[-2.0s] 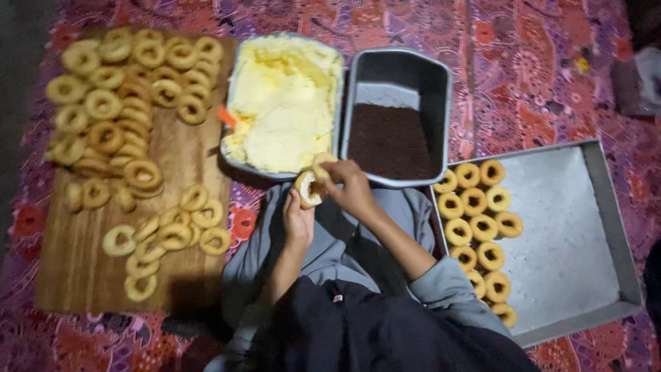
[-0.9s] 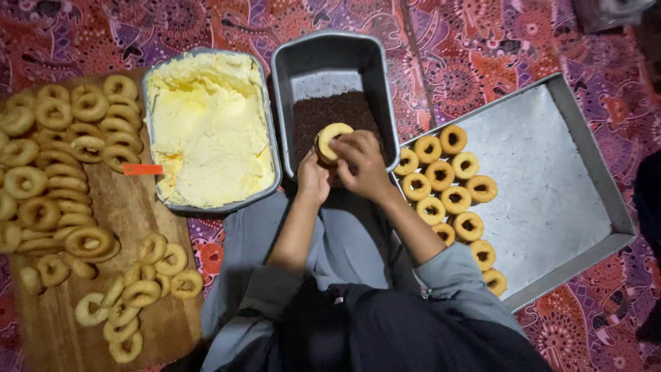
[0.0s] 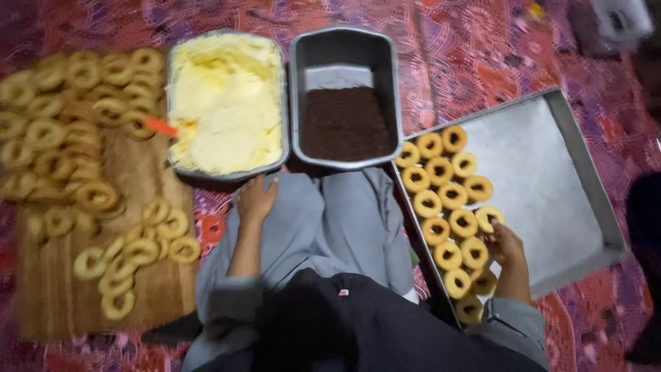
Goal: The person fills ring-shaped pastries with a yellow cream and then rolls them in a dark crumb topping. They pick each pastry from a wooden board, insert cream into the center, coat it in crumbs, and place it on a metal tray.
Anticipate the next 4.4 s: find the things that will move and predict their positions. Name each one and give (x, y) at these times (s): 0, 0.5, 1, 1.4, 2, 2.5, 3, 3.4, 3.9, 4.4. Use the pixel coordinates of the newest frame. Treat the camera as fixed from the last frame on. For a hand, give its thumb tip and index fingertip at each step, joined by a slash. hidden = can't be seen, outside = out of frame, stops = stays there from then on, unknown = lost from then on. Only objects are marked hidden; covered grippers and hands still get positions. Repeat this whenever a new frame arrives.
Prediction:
golden ring pastry: hidden hidden hidden (206, 218) (280, 236) (195, 198) (168, 190) (173, 196) (247, 153) (362, 107)
golden ring pastry: hidden hidden hidden (196, 231) (268, 234) (218, 216) (202, 203) (209, 202) (251, 175) (332, 119)
left hand: (276, 180)/(263, 172) (193, 252)/(176, 263) (186, 216)/(159, 238) (208, 217)/(189, 214) (253, 225)/(275, 211) (194, 212)/(215, 202) (181, 202)/(200, 188) (184, 200)/(202, 183) (231, 173)/(252, 162) (336, 126)/(332, 119)
right hand: (495, 210)/(489, 210) (499, 205)/(503, 211) (446, 197)/(448, 198) (306, 218)/(305, 204) (283, 229)/(284, 209) (215, 207)/(210, 190) (199, 195)/(188, 184) (203, 196)/(192, 186) (268, 171)/(259, 158) (371, 114)/(366, 107)

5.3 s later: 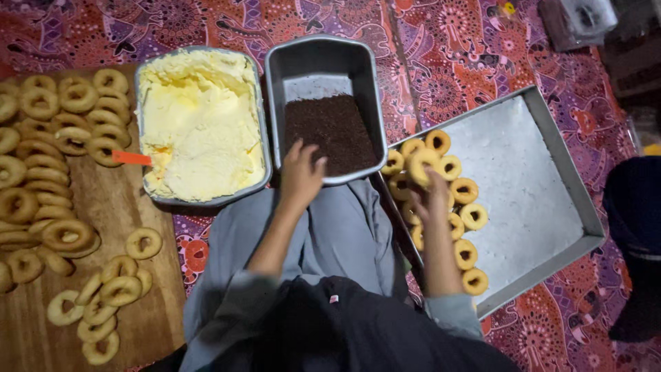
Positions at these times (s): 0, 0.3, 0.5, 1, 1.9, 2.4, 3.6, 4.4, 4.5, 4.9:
orange-handled spatula: (133, 158) (133, 158) (133, 158) (133, 158) (215, 145) (284, 163) (256, 187) (261, 165) (227, 183) (259, 175)
golden ring pastry: (424, 165) (509, 237) (491, 249) (481, 252) stops
left hand: (319, 163)/(310, 150) (275, 241)/(261, 220) (276, 241)/(260, 221) (246, 227)/(215, 222) (238, 229)/(191, 225) (235, 227)/(191, 223) (230, 226)/(190, 222) stops
right hand: (429, 171)/(426, 168) (508, 231)/(518, 233) (490, 241)/(491, 239) (425, 196)/(455, 183) (239, 141)/(237, 138) (309, 160)/(291, 158) (264, 185)/(262, 197) (272, 173)/(270, 167) (243, 192)/(240, 182) (270, 192)/(263, 180)

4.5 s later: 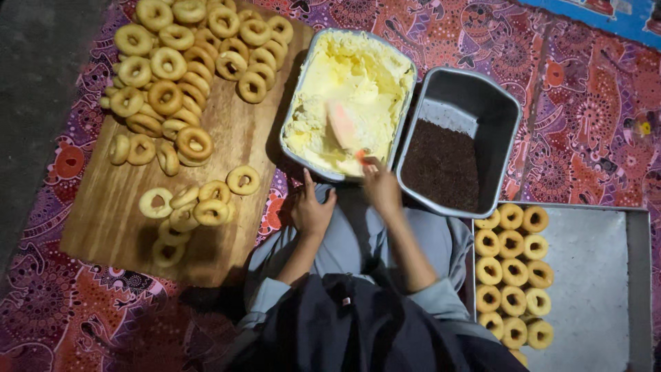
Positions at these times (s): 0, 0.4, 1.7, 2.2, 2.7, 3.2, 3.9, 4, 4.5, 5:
orange-handled spatula: (360, 156) (391, 163) (334, 104) (305, 97) stops
golden ring pastry: (243, 180) (243, 180) (243, 180) (246, 181) (289, 183) (385, 233) (391, 206) (395, 204) (349, 126) (350, 135)
golden ring pastry: hidden hidden hidden hidden (269, 188) (354, 256) (288, 171) (296, 174) (337, 196) (315, 180)
left hand: (334, 191)/(305, 169) (332, 192)/(303, 170) (336, 193)/(305, 172) (254, 187)/(236, 177) (289, 188)/(279, 182) (343, 246)/(350, 234) (302, 168)/(280, 169) (312, 173)/(292, 172) (324, 191)/(332, 185) (287, 179)/(307, 167)
right hand: (368, 170)/(368, 160) (389, 182)/(390, 169) (344, 100)/(345, 85) (374, 186)/(387, 166) (407, 255)/(414, 237) (385, 233)/(388, 216) (413, 211)/(400, 198) (416, 209)/(400, 193) (357, 144)/(358, 127) (339, 159)/(337, 146)

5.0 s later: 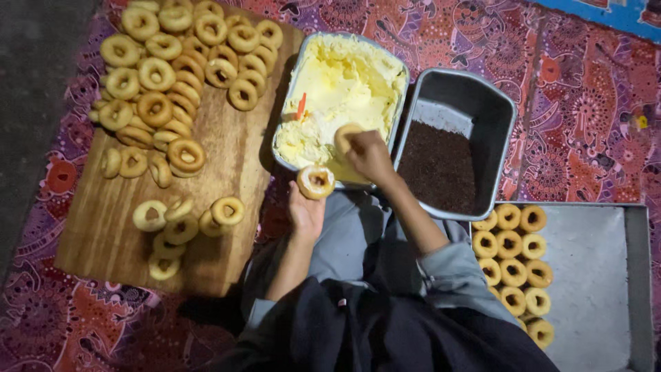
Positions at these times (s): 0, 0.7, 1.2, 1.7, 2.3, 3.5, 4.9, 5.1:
golden ring pastry: (349, 137) (349, 140) (339, 187) (405, 187) (482, 165) (557, 349) (584, 339) (522, 283)
golden ring pastry: (316, 182) (306, 188) (322, 197) (360, 197) (450, 159) (546, 353) hidden (562, 356)
left hand: (288, 183)/(308, 169) (283, 189)/(302, 176) (304, 191)/(320, 177) (340, 191)/(357, 181) (449, 161)/(449, 150) (370, 189)/(370, 184) (376, 155)/(368, 123) (403, 173)/(400, 146)
right hand: (339, 162)/(336, 148) (341, 160)/(336, 149) (351, 199)/(349, 183) (399, 207)/(400, 191) (492, 170)/(485, 162) (568, 353)/(569, 347) (578, 337)/(591, 341) (532, 307)/(537, 293)

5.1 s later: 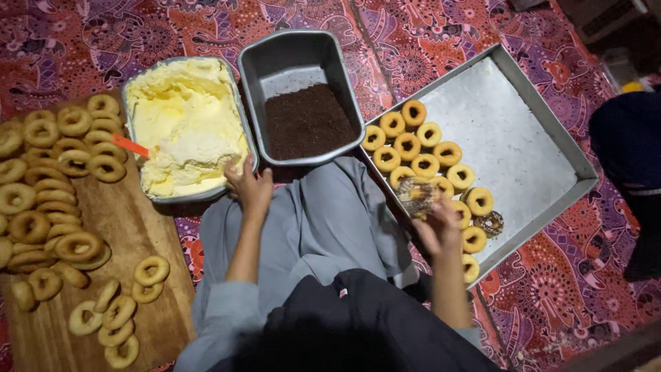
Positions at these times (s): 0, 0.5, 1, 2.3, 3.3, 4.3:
golden ring pastry: (418, 196) (347, 223) (345, 248) (313, 150) (515, 237) (520, 242)
left hand: (270, 172)/(251, 153) (310, 261)/(317, 216) (308, 265)/(330, 232) (277, 231)/(266, 223) (278, 227)/(272, 218) (148, 296)/(141, 307)
right hand: (437, 210)/(438, 196) (374, 223)/(353, 206) (370, 236)/(348, 225) (314, 147)/(308, 142) (513, 240)/(522, 233) (346, 221)/(343, 211)

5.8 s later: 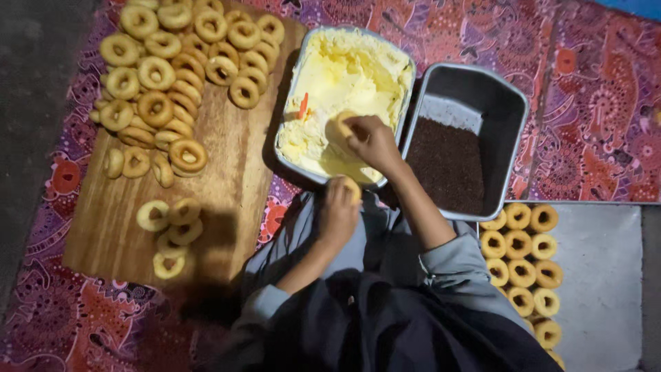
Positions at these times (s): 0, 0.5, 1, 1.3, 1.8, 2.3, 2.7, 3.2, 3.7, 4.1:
golden ring pastry: (344, 127) (331, 176) (353, 141) (333, 164) (453, 165) (493, 177) (470, 161) (596, 218) (565, 225) (565, 225)
golden ring pastry: (347, 189) (315, 189) (325, 188) (320, 187) (394, 186) (450, 162) (446, 172) (584, 226) hidden hidden
left hand: (357, 199)/(349, 186) (299, 187)/(316, 174) (304, 188)/(319, 176) (305, 189)/(317, 175) (381, 182)/(390, 177) (448, 163)/(446, 165) (445, 164)/(455, 157) (406, 174)/(404, 163) (223, 247)/(218, 246) (193, 214)/(171, 210)
right hand: (352, 138)/(349, 122) (344, 185)/(339, 169) (344, 166)/(346, 151) (342, 181)/(340, 167) (442, 176)/(445, 169) (507, 180)/(501, 169) (495, 165)/(511, 152) (596, 223)/(600, 223) (578, 216)/(600, 224) (487, 211)/(496, 205)

